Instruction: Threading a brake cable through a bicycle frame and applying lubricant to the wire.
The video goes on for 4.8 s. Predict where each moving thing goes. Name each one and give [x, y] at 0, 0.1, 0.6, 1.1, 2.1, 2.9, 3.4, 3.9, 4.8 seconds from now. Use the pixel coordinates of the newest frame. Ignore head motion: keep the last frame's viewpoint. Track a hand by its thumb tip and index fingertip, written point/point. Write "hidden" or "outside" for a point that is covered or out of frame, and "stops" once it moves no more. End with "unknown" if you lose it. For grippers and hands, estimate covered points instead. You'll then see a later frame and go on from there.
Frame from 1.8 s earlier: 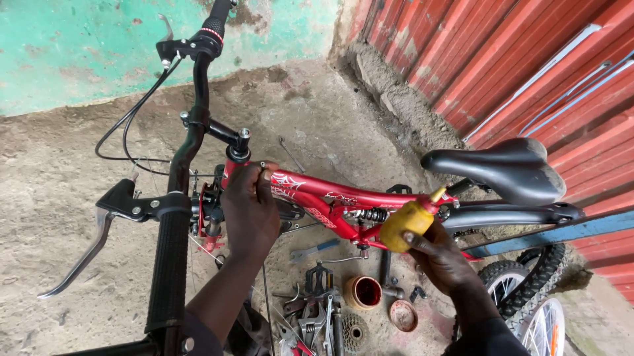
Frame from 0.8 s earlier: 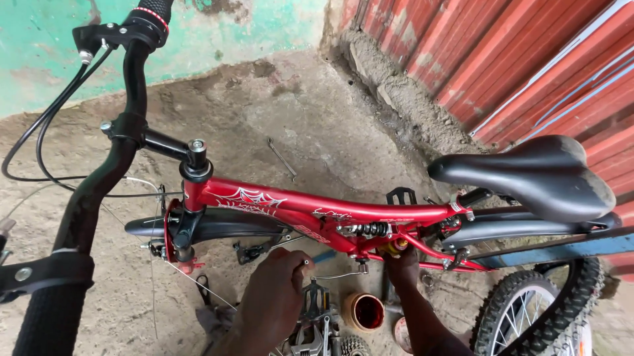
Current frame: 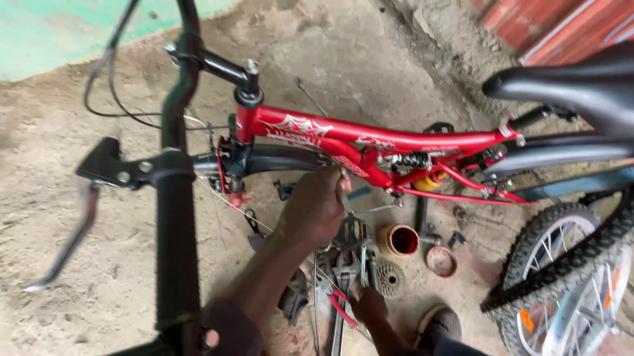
black brake cable housing: [315, 292] [306, 291] [293, 300] [287, 300] [273, 300] [339, 178] [340, 179] [344, 186] [342, 180]
thin silver brake wire: [253, 220] [253, 220] [248, 220] [391, 217] [517, 92] [428, 159] [421, 162] [417, 170] [406, 181]
left hand: [337, 192]/[345, 190] [336, 188]/[343, 189] [338, 198]/[337, 199] [342, 201]/[343, 196] [335, 181]/[332, 182] [335, 186]/[337, 185] [338, 188]/[337, 185] [342, 187]/[345, 182] [342, 191]/[344, 185]
right hand: [350, 296]/[357, 291] [349, 303]/[353, 301] [362, 253]/[351, 243] [433, 179]/[417, 174] [442, 166]/[437, 141] [461, 155]/[438, 150] [462, 157]/[441, 152] [451, 159]/[428, 158] [419, 183]/[412, 181]

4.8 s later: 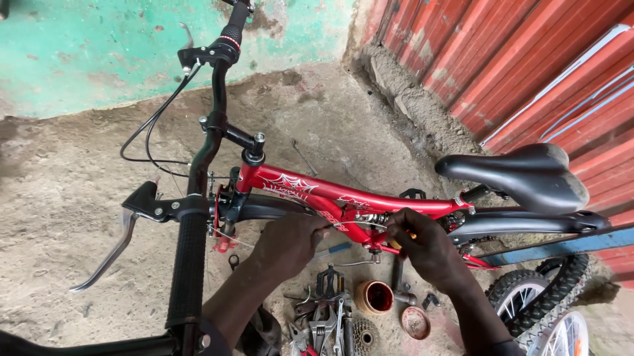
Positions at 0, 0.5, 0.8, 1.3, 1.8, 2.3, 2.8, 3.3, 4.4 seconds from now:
black brake cable housing: [327, 226] [326, 227] [326, 228] [333, 230] [340, 231] [329, 218] [335, 223] [338, 227] [376, 235]
thin silver brake wire: [359, 223] [357, 230] [355, 225] [356, 224] [333, 193] [314, 159] [298, 146] [334, 136] [313, 208]
left hand: [325, 235]/[328, 230] [324, 238]/[328, 235] [320, 238]/[324, 235] [330, 235]/[329, 235] [335, 237]/[331, 239] [326, 226]/[326, 226] [328, 229]/[325, 231] [333, 227]/[336, 230] [289, 173]/[297, 172]
right hand: [387, 234]/[383, 232] [382, 236]/[380, 237] [381, 235]/[378, 240] [378, 228]/[376, 226] [363, 230]/[359, 224] [376, 221]/[375, 216] [352, 217]/[348, 216] [377, 182]/[367, 184] [386, 237]/[377, 239]

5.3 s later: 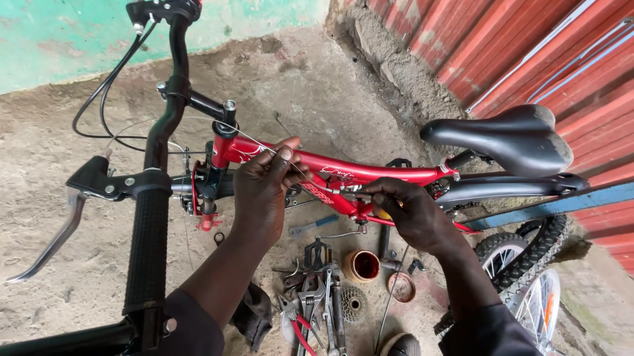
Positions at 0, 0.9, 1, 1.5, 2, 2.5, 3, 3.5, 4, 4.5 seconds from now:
black brake cable housing: [396, 277] [402, 275] [345, 180] [343, 176] [336, 162] [356, 204] [332, 194] [274, 209] [282, 241] [284, 242]
thin silver brake wire: [272, 151] [326, 184] [225, 172] [200, 175] [192, 174] [509, 217] [473, 157] [525, 173] [508, 239] [503, 246]
left hand: [283, 151]/[288, 139] [297, 166]/[324, 173] [266, 163]/[296, 169] [230, 170]/[254, 173] [238, 161]/[256, 158] [306, 198]/[320, 202] [270, 194]/[287, 193] [297, 208]/[310, 214] [268, 238]/[274, 239] [277, 238]/[285, 242]
right hand: [378, 196]/[364, 190] [366, 208]/[354, 187] [391, 201]/[384, 188] [418, 193]/[412, 189] [427, 189]/[429, 184] [410, 216]/[399, 209] [473, 167]/[452, 162] [555, 168]/[547, 165] outside [520, 178]/[503, 172]

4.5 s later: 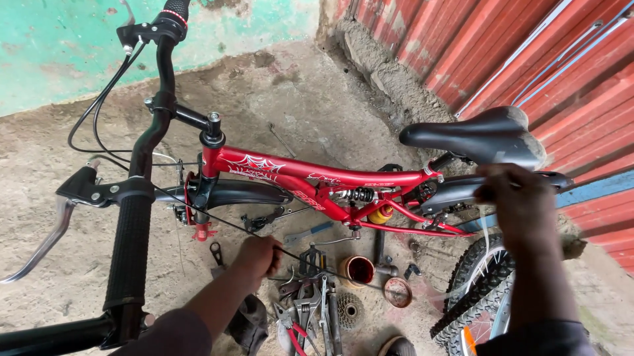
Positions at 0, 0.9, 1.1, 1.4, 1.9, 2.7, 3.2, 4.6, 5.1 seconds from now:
black brake cable housing: [277, 247] [284, 220] [282, 217] [274, 217] [273, 210] [264, 199] [251, 198] [189, 215] [182, 205]
thin silver brake wire: [483, 242] [481, 307] [480, 305] [447, 251] [441, 248] [460, 262] [458, 248] [334, 228] [338, 220]
left hand: [270, 243]/[278, 247] [182, 167]/[171, 163] [116, 149]/[108, 130] [116, 134]/[133, 125] [112, 134]/[123, 124] [102, 141]/[105, 131] [217, 185]/[193, 171] [321, 234]/[327, 232] [327, 221]/[329, 224]
right hand: [496, 176]/[481, 171] [352, 260]/[359, 259] [355, 256]/[360, 255] [354, 260]/[356, 260] [357, 250]/[353, 246] [358, 228]/[355, 224] [353, 231]/[347, 227] [349, 230]/[352, 238] [351, 219]/[349, 227]

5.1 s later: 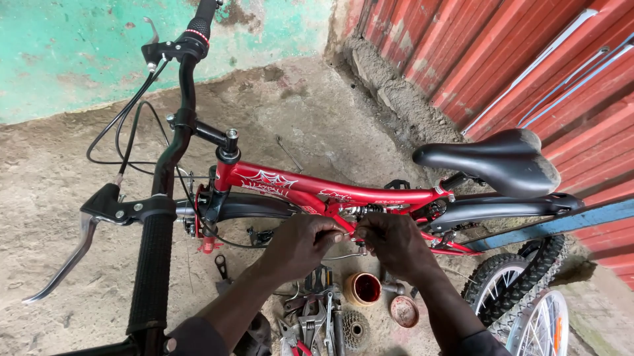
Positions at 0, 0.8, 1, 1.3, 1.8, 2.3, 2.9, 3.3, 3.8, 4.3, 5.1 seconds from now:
black brake cable housing: [195, 216] [145, 215] [140, 188] [164, 205] [165, 160] [154, 158] [143, 182] stops
thin silver brake wire: [349, 234] [275, 205] [276, 191] [258, 190] [267, 179] [269, 179] [266, 184] [264, 183] [228, 182] [229, 177] [233, 178]
left hand: [339, 236]/[340, 238] [248, 231]/[250, 229] [287, 230]/[288, 228] [276, 210]/[276, 208] [228, 187]/[239, 187] [216, 184]/[224, 180] [232, 184]/[240, 182] [224, 185]/[230, 183] [249, 189]/[256, 190] [254, 193]/[257, 201] [260, 186]/[264, 194]
right hand: [362, 234]/[360, 242] [360, 243]/[358, 241] [307, 231]/[308, 235] [279, 217]/[278, 219] [293, 199]/[286, 202] [295, 201]/[291, 203] [295, 202]/[290, 204] [295, 203]/[290, 204] [286, 200]/[280, 198] [277, 195]/[275, 189] [289, 203]/[286, 198]

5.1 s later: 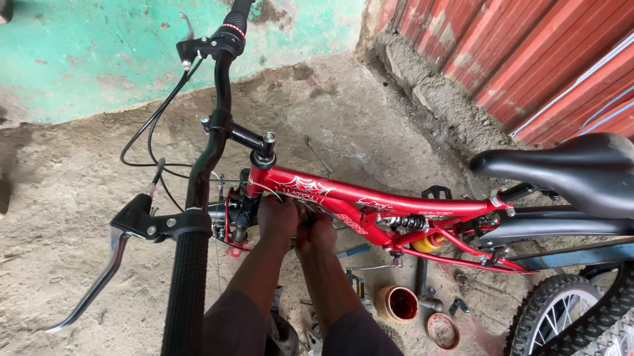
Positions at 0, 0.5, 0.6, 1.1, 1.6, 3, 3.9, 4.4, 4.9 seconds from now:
black brake cable housing: [169, 195] [158, 194] [152, 199] [127, 209] [85, 228] [117, 265] [121, 255] [127, 253] [129, 251]
thin silver brake wire: [260, 185] [312, 207] [307, 207] [293, 204] [290, 202] [302, 205] [302, 202] [307, 203] [309, 205]
left hand: [288, 194]/[292, 202] [282, 214]/[277, 220] [266, 223]/[262, 225] [239, 207]/[237, 210] [229, 199]/[229, 199] [254, 205]/[254, 206] [257, 205]/[257, 206] [259, 203]/[260, 203] [263, 205]/[264, 205]
right hand: [317, 210]/[314, 205] [369, 221]/[367, 214] [368, 221]/[367, 214] [377, 216]/[371, 211] [361, 216]/[359, 218] [378, 207]/[379, 220] [367, 208]/[363, 214] [372, 212]/[364, 210] [385, 220]/[378, 216]

